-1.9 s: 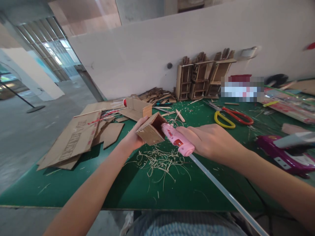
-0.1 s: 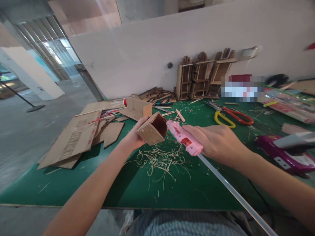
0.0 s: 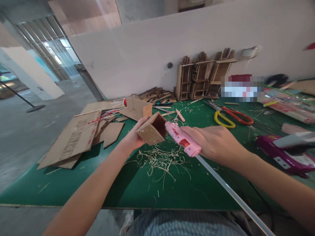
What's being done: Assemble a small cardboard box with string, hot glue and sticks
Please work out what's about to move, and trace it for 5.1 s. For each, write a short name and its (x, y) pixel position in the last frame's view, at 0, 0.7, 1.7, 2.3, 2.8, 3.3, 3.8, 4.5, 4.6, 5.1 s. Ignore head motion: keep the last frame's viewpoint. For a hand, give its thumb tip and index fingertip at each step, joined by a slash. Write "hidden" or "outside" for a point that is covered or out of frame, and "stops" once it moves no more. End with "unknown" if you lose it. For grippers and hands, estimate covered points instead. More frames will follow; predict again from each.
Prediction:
small cardboard box: (152, 129) (153, 130) (154, 132) (157, 134) (161, 124) (165, 128) (165, 127) (164, 127) (164, 128) (166, 130)
pink hot glue gun: (183, 139) (186, 139) (196, 135) (199, 139) (207, 129) (191, 136) (195, 134) (190, 138) stops
left hand: (147, 117)/(156, 119) (146, 117)/(155, 119) (147, 118)/(155, 119) (148, 125)/(156, 116) (160, 134)/(158, 115) (163, 137)/(162, 118) (163, 137)/(162, 119) (167, 138)/(161, 122) (166, 138)/(163, 122) (166, 139)/(166, 125)
right hand: (191, 136)/(184, 131) (193, 136)/(186, 129) (190, 141)/(188, 133) (192, 145)/(189, 135) (200, 137)/(199, 141) (189, 142)/(186, 136) (191, 141)/(188, 133) (187, 144)/(185, 134) stops

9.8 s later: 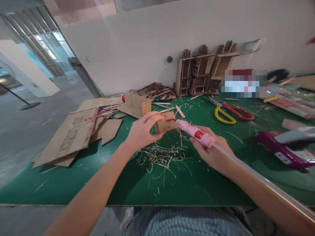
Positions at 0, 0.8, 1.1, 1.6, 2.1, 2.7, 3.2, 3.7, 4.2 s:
pink hot glue gun: (195, 132) (191, 137) (192, 136) (193, 134) (192, 135) (195, 132) (193, 123) (190, 126) (191, 127)
right hand: (192, 138)/(191, 130) (189, 142)/(188, 133) (190, 141)/(188, 132) (191, 139)/(189, 131) (190, 140)/(188, 131) (193, 137)/(191, 128) (190, 131)/(187, 121) (188, 131)/(186, 124) (189, 132)/(187, 124)

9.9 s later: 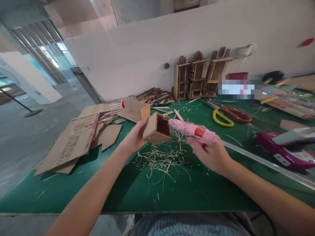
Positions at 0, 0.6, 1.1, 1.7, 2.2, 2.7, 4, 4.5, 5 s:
small cardboard box: (157, 128) (160, 130) (159, 131) (161, 130) (158, 130) (158, 130) (155, 120) (160, 131) (158, 130)
pink hot glue gun: (192, 130) (191, 134) (191, 135) (194, 134) (201, 133) (203, 133) (207, 120) (203, 105) (203, 107)
left hand: (149, 120)/(155, 120) (152, 120)/(159, 121) (152, 120)/(158, 121) (153, 120)/(159, 120) (151, 119)/(157, 120) (151, 120)/(157, 121) (152, 125)/(146, 112) (157, 134)/(158, 120) (156, 131)/(154, 115)
right hand: (187, 138)/(184, 132) (183, 141)/(180, 133) (184, 144)/(181, 134) (186, 142)/(183, 133) (190, 141)/(187, 132) (191, 141)/(189, 131) (197, 126)/(195, 122) (200, 108)/(202, 108) (205, 114)/(214, 112)

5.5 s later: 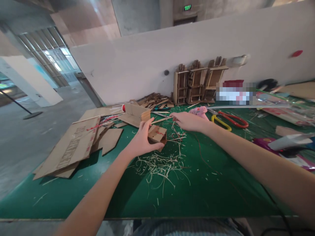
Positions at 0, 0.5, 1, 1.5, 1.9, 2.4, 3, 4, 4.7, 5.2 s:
thin wooden stick: (159, 114) (159, 114) (159, 113) (164, 113) (175, 109) (177, 108) (177, 113) (175, 116) (165, 106) (153, 101)
left hand: (162, 144)/(154, 118) (156, 133)/(151, 115) (152, 128)/(149, 117) (160, 141)/(158, 125) (157, 139)/(158, 124) (155, 137)/(158, 125) (161, 139)/(158, 125) (160, 138)/(158, 125) stops
right hand: (178, 122)/(171, 119) (168, 120)/(159, 114) (166, 119)/(162, 114) (171, 117)/(165, 111) (177, 103)/(175, 94) (177, 100)/(176, 94) (177, 106)/(175, 100) (176, 107)/(172, 104) (166, 91)/(159, 90) (158, 81)/(148, 93)

